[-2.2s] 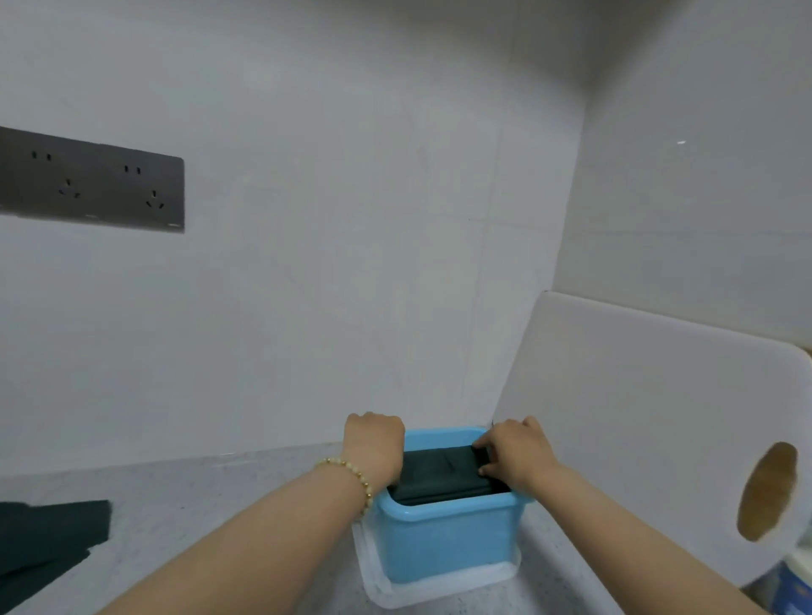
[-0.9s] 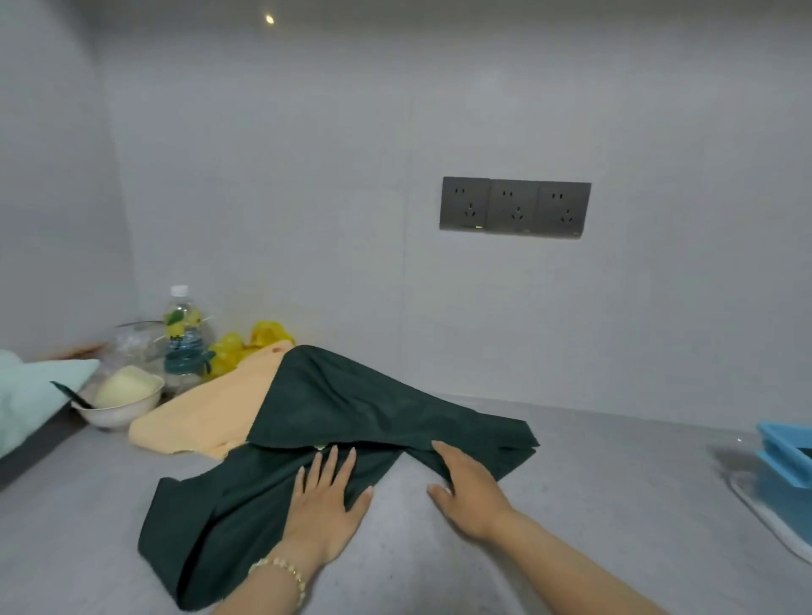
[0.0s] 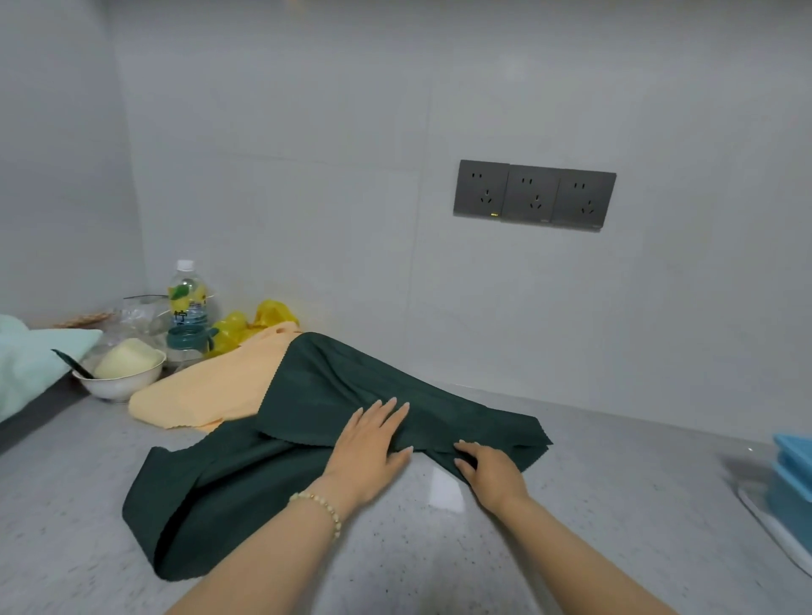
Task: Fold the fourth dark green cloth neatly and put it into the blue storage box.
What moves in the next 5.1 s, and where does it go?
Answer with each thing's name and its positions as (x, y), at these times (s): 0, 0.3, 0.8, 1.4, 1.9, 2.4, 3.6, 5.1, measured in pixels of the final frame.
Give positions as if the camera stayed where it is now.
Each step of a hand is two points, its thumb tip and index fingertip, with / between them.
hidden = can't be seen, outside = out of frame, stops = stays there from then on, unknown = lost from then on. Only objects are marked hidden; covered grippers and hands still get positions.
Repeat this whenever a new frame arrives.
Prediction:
dark green cloth: (387, 401) (461, 446) (524, 466) (543, 607) (528, 589) (531, 581) (504, 504) (536, 521)
left hand: (413, 439)/(407, 393) (483, 483)/(478, 449) (558, 508)/(528, 540) (525, 492)/(505, 448) (514, 452)/(507, 446) (485, 437)/(477, 460) (477, 363)/(483, 357) (502, 597)/(482, 530)
right hand: (456, 454)/(454, 438) (565, 496)/(558, 486) (659, 564)/(674, 582) (659, 547)/(644, 520) (657, 510)/(662, 534) (618, 509)/(623, 481) (597, 438)/(615, 409) outside/(727, 605)

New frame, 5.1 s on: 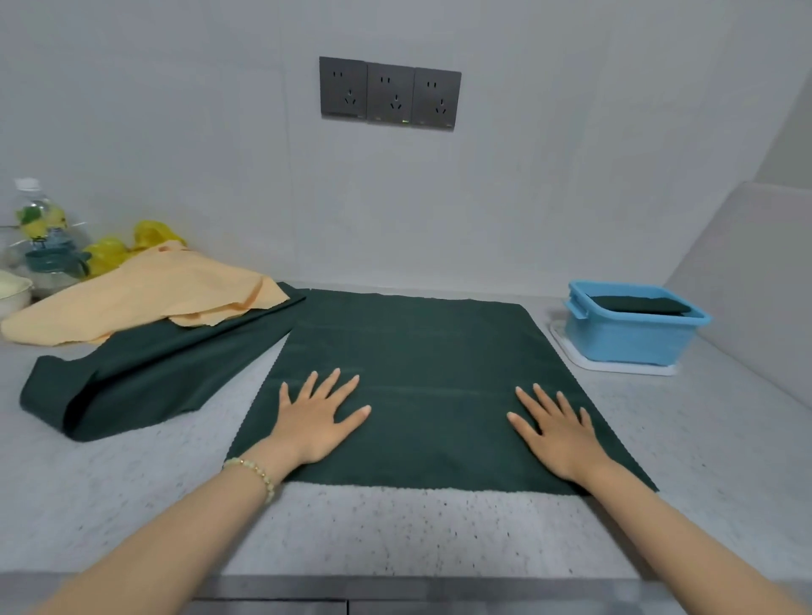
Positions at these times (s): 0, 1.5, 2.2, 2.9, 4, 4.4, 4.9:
left hand: (367, 408)/(357, 374) (360, 385)/(349, 381) (356, 367)/(349, 370) (409, 383)/(408, 363) (420, 401)/(403, 369) (415, 399)/(401, 369) (332, 381)/(316, 357)
right hand: (511, 415)/(518, 387) (517, 399)/(517, 394) (498, 377)/(502, 382) (443, 383)/(439, 369) (515, 389)/(523, 368) (426, 398)/(431, 373) (425, 399)/(430, 373)

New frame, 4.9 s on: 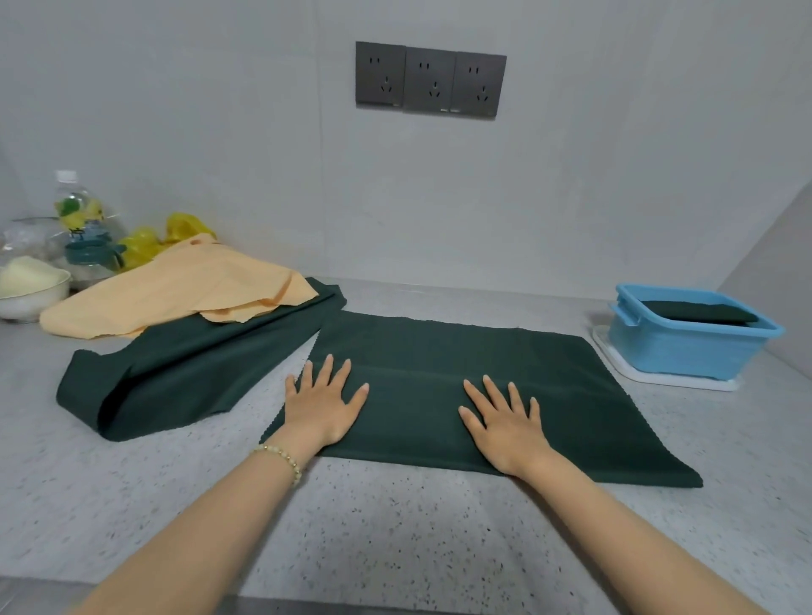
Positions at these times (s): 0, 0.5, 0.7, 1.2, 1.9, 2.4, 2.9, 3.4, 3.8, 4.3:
dark green cloth: (463, 393) (461, 408) (467, 401) (468, 402) (471, 423) (471, 426) (463, 427) stops
left hand: (364, 383)/(347, 357) (412, 325)/(404, 306) (412, 322)/(402, 311) (418, 323)/(397, 319) (403, 438)/(419, 410) (410, 470)/(420, 435) (452, 377)/(450, 357) (447, 393)/(446, 363) stops
right hand: (462, 407)/(466, 378) (525, 342)/(524, 318) (521, 337)/(523, 320) (536, 342)/(542, 341) (582, 460)/(555, 434) (555, 459)/(534, 437) (462, 392)/(460, 367) (523, 403)/(532, 375) (604, 408)/(616, 387) (472, 399)/(479, 372)

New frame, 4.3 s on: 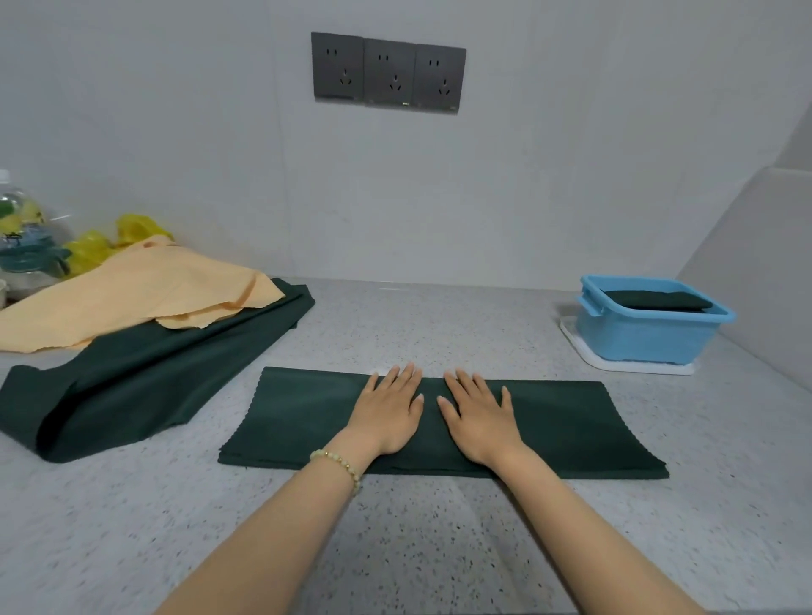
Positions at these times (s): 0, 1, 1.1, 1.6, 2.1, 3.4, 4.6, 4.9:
dark green cloth: (434, 424) (436, 422) (430, 422) (438, 413) (447, 414) (436, 356) (433, 362) (432, 383)
left hand: (420, 391)/(418, 362) (381, 378)/(381, 374) (373, 376)/(373, 377) (396, 411)/(386, 391) (389, 431)/(409, 405) (392, 373)/(384, 395) (422, 375)/(400, 343) (427, 403)/(394, 361)
right hand: (442, 396)/(448, 369) (376, 473)/(366, 442) (380, 467)/(365, 448) (501, 414)/(481, 405) (519, 453)/(497, 429) (491, 384)/(497, 398) (451, 373)/(462, 348) (449, 401)/(464, 367)

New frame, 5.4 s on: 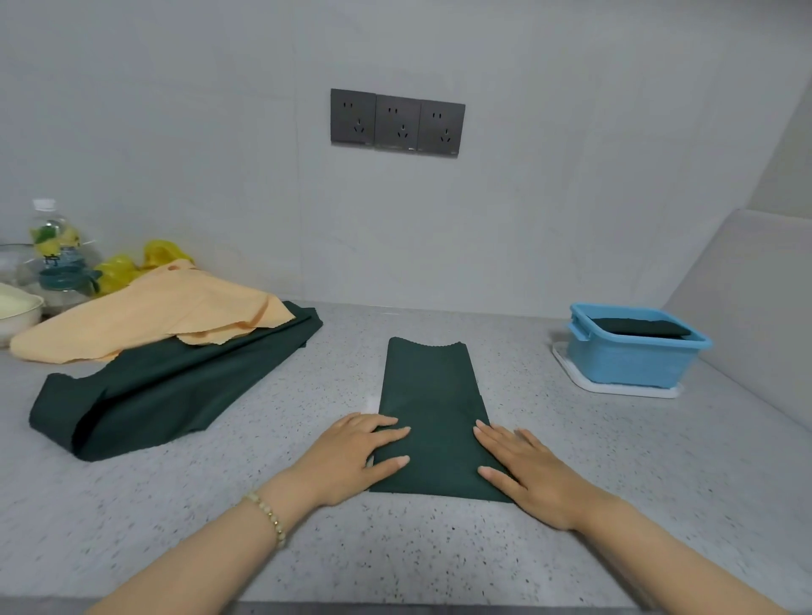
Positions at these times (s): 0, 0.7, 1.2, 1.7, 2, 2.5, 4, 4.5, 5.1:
dark green cloth: (434, 418) (436, 409) (438, 429) (435, 383) (432, 394) (431, 393) (438, 443) (438, 434) (434, 415)
left hand: (409, 456)/(412, 420) (383, 439)/(411, 394) (356, 458)/(433, 427) (404, 384)/(372, 413) (397, 397)/(385, 415) (395, 375)/(377, 388) (408, 505)/(412, 428) (386, 449)/(401, 427) (391, 415)/(370, 434)
right hand: (480, 469)/(472, 424) (485, 456)/(468, 410) (477, 484)/(458, 432) (469, 399)/(479, 420) (473, 398)/(481, 413) (478, 382)/(484, 372) (478, 500)/(461, 437) (493, 461)/(482, 441) (478, 420)/(496, 440)

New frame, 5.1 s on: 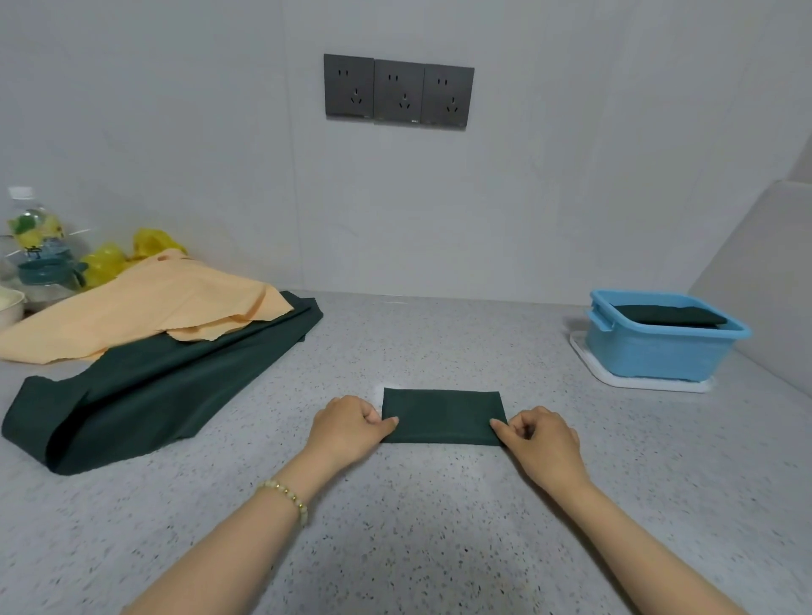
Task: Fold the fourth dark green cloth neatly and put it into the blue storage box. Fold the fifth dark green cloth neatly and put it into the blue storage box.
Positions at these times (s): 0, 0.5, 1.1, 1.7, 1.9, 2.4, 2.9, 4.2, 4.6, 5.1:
dark green cloth: (443, 416) (427, 417) (447, 425) (448, 411) (445, 402) (538, 322) (648, 286) (651, 316) stops
dark green cloth: (150, 384) (150, 384) (150, 384) (150, 384) (150, 384) (150, 384) (150, 384) (150, 384) (150, 384) (215, 373)
left hand: (396, 416)/(373, 438) (398, 414)/(414, 363) (417, 412)/(416, 380) (421, 411)/(420, 386) (426, 411)/(422, 385) (512, 316)/(515, 337) (633, 271)/(610, 266) (520, 314)/(503, 288) (289, 353)/(270, 331) (350, 367)/(341, 370)
right hand: (492, 420)/(512, 443) (430, 402)/(427, 376) (472, 410)/(471, 380) (494, 404)/(504, 413) (475, 388)/(481, 388) (590, 307)/(586, 297) (738, 264)/(755, 252) (621, 301)/(613, 288) (398, 347)/(388, 341) (347, 336)/(347, 324)

